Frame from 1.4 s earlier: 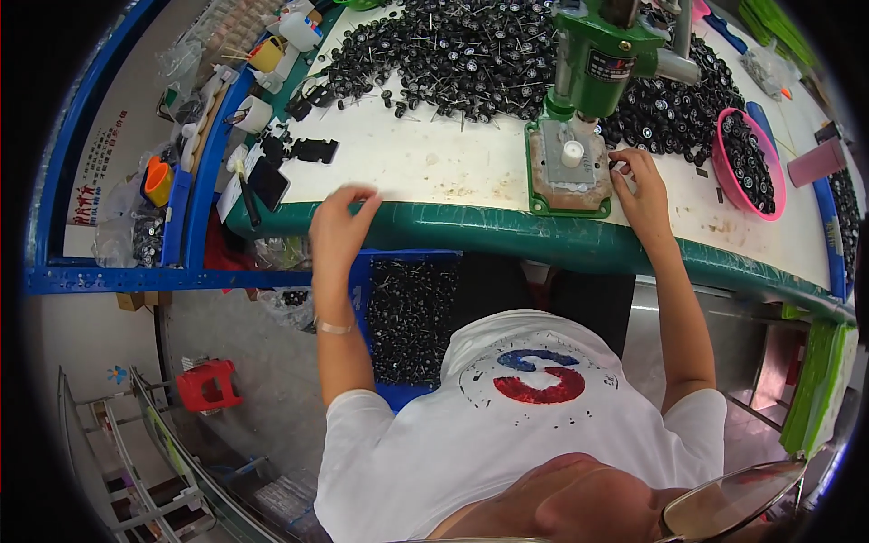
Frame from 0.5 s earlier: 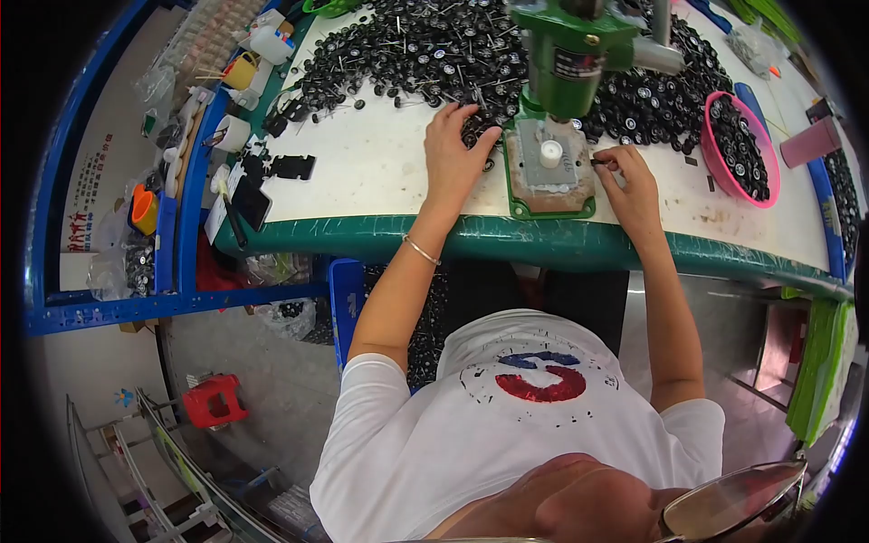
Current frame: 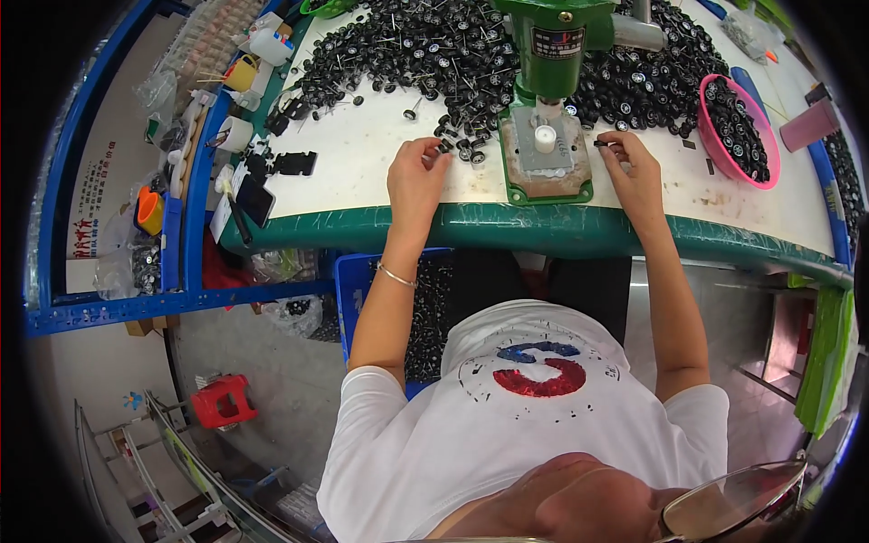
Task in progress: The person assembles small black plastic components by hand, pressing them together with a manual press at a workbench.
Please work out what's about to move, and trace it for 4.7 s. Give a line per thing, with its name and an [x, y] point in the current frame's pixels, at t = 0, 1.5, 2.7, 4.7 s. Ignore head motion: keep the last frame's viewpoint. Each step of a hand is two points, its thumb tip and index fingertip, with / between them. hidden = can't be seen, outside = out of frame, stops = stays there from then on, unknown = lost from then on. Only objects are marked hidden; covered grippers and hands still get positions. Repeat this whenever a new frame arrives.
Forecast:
metal axle with black wheel: [444, 147] [418, 109] [372, 128] [550, 121]
small black plastic wheel: [600, 143] [543, 132] stops
left hand: [446, 157]/[437, 146] [417, 121]/[414, 99] [380, 126]/[384, 119] [547, 129]/[549, 121]
right hand: [604, 150]/[602, 139] [562, 141]/[560, 122] [461, 148]/[454, 126] unknown

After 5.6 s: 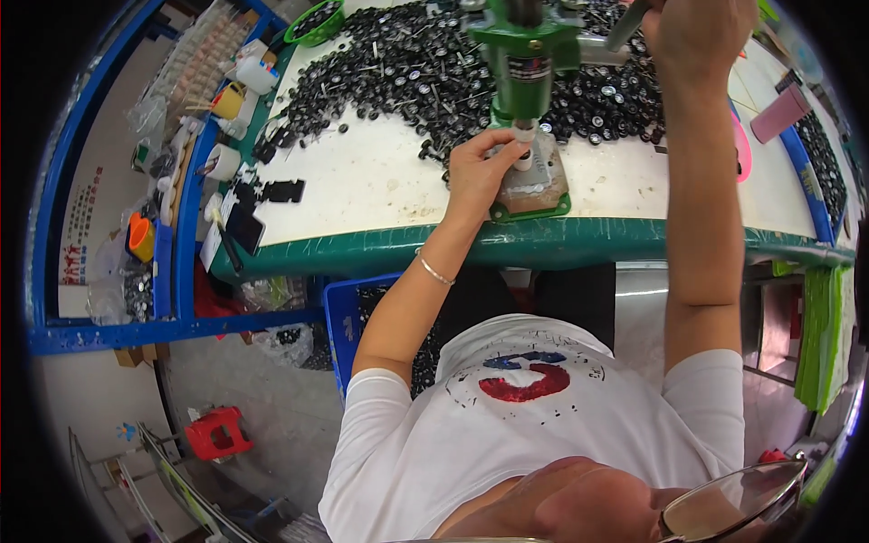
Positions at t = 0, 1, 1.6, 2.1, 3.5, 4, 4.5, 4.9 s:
metal press lever: [627, 23] hidden [607, 28] [607, 28] [611, 36] [615, 38] [608, 19] [605, 29]
metal axle with black wheel: [521, 141] [397, 166] stops
metal axle with black wheel: hidden [388, 211] [405, 187] [494, 149] [522, 143] [521, 146] [474, 138] [369, 173]
small black plastic wheel: [523, 155] [395, 179] stops
small black plastic wheel: hidden [590, 138] [560, 133] [517, 152] [522, 156] [524, 156] [420, 170] [354, 185]
left hand: [525, 146]/[525, 137] [404, 209]/[391, 201] [412, 194]/[400, 172] [498, 158]/[494, 136] [521, 151]/[518, 140] [521, 152]/[518, 141] [473, 139]/[468, 132] [370, 178]/[365, 173]

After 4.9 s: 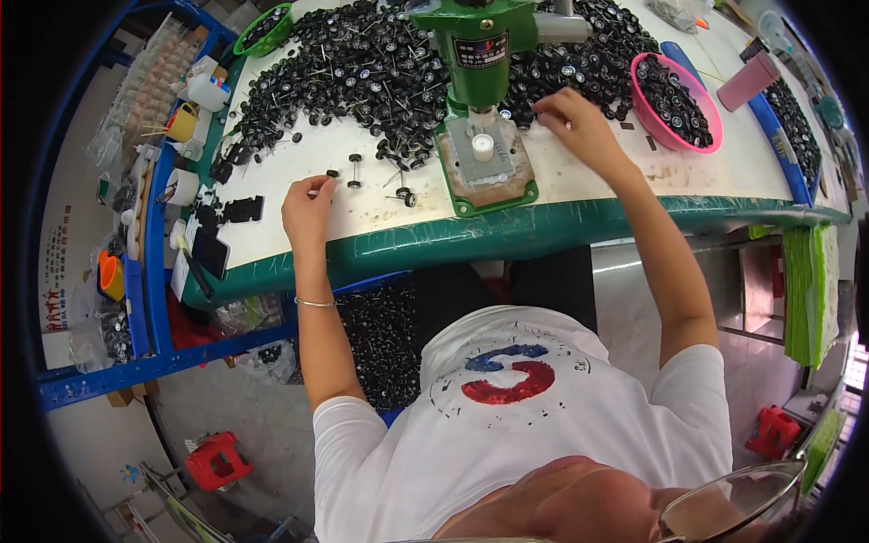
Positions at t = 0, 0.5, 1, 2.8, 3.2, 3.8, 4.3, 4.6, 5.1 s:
metal press lever: [563, 7] [563, 7] [563, 7] [589, 12] outside [566, 5] stops
metal axle with black wheel: [406, 200] [413, 195] [435, 154] [483, 135] [478, 135] [331, 189] stops
metal axle with black wheel: hidden hidden hidden hidden hidden hidden [394, 168] [400, 156] [453, 143]
small black plastic wheel: [535, 110] [524, 122] [484, 143] [487, 144] [480, 142] [328, 204] stops
small black plastic wheel: hidden hidden hidden hidden hidden hidden [537, 122] [506, 114] [480, 142]
left hand: [329, 184]/[324, 179] [408, 202]/[403, 194] [437, 167]/[437, 156] [485, 140]/[483, 131] [479, 130]/[478, 123] [324, 185]/[320, 188] [397, 173]/[393, 172] [400, 166]/[397, 159] [452, 155]/[449, 147]
right hand: [543, 118]/[537, 109] [535, 130]/[530, 121] [496, 154]/[491, 140] unknown

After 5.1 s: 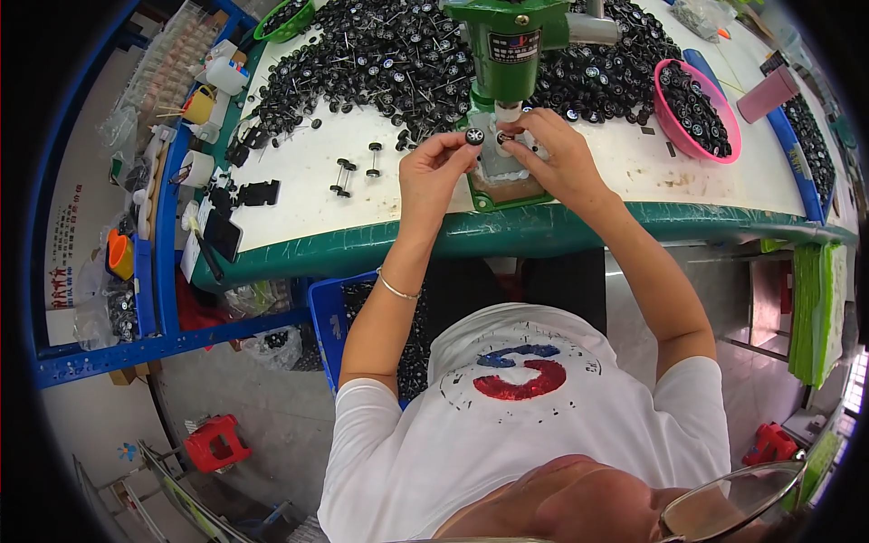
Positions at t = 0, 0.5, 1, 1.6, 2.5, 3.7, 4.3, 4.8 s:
metal press lever: [595, 8] [595, 8] [595, 8] [601, 1] [634, 13] outside [595, 5] [595, 5]
metal axle with black wheel: [475, 137] [480, 129] [506, 124] [509, 123] [507, 130] [367, 132] [378, 157] [378, 157]
small black plastic wheel: hidden hidden hidden [573, 152] [573, 152] [573, 152] [564, 147] [544, 124]
left hand: [474, 148]/[472, 141] [478, 142]/[477, 136] [506, 128]/[504, 116] [509, 128]/[508, 117] [506, 136]/[505, 126] [381, 135]/[377, 132] [424, 188]/[421, 180] [433, 178]/[433, 159]
right hand: [510, 147]/[508, 132] [508, 127]/[510, 121] [520, 117]/[508, 109] unknown

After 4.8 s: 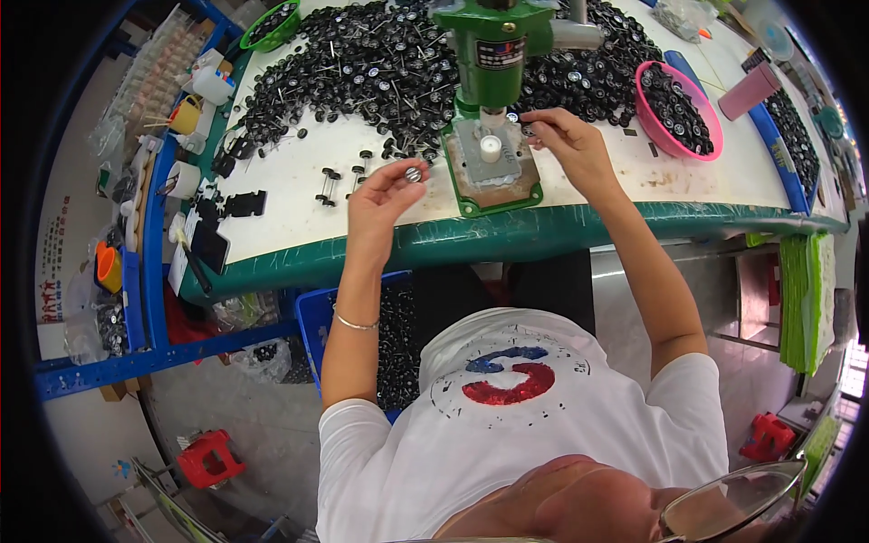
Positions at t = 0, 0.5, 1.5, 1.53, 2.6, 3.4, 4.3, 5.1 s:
metal axle with black wheel: [413, 174] [450, 141] [489, 133] [490, 133] [491, 135] hidden hidden [355, 182]
metal axle with black wheel: hidden hidden hidden hidden hidden hidden [375, 140] [488, 131]
small black plastic wheel: [527, 129] [490, 141] [491, 146] [491, 146] [490, 146] hidden hidden hidden
small black plastic wheel: hidden hidden hidden hidden hidden [544, 129] [489, 142] [490, 146]
left hand: [419, 185]/[418, 166] [452, 151]/[449, 141] [491, 138]/[491, 129] [491, 139]/[491, 130] [490, 136]/[487, 127] [398, 158]/[388, 163] [371, 146]/[366, 143] [495, 134]/[493, 126]
right hand: [531, 134]/[524, 122] [492, 155]/[488, 134] unknown

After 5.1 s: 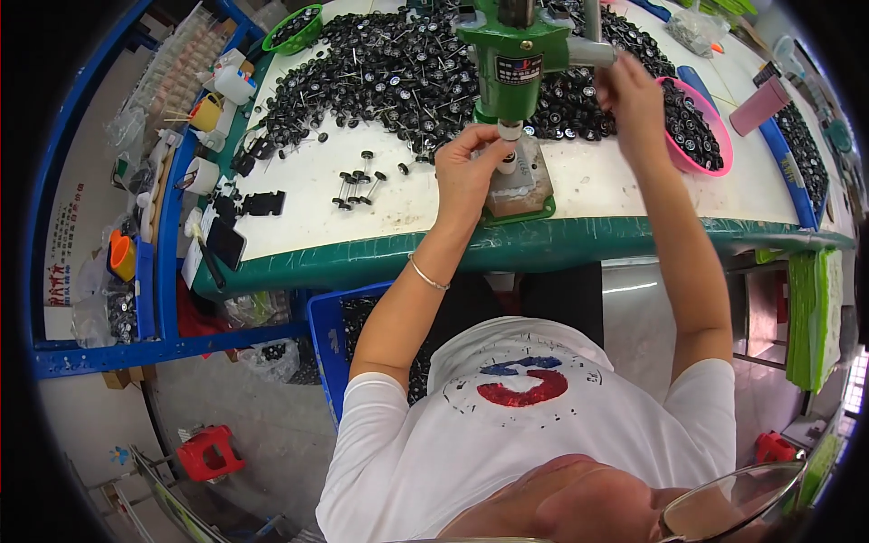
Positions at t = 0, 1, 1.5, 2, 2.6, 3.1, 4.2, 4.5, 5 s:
metal press lever: [593, 20] [623, 45] hidden hidden [623, 35] [596, 13] [592, 23] stops
metal axle with black wheel: [506, 143] [509, 144] [511, 143] [511, 145] [507, 145] [394, 145] hidden hidden [381, 188]
metal axle with black wheel: hidden hidden hidden hidden hidden hidden [422, 165] [437, 158] [488, 140]
small black plastic wheel: hidden hidden hidden hidden hidden hidden [548, 134] [521, 139] [505, 153]
left hand: [512, 145]/[511, 138] [507, 150]/[507, 140] [506, 149]/[506, 139] [506, 149]/[506, 141] [506, 149]/[505, 139] [402, 147]/[397, 146] [419, 166]/[419, 161] [444, 167]/[445, 154] [489, 151]/[487, 141]

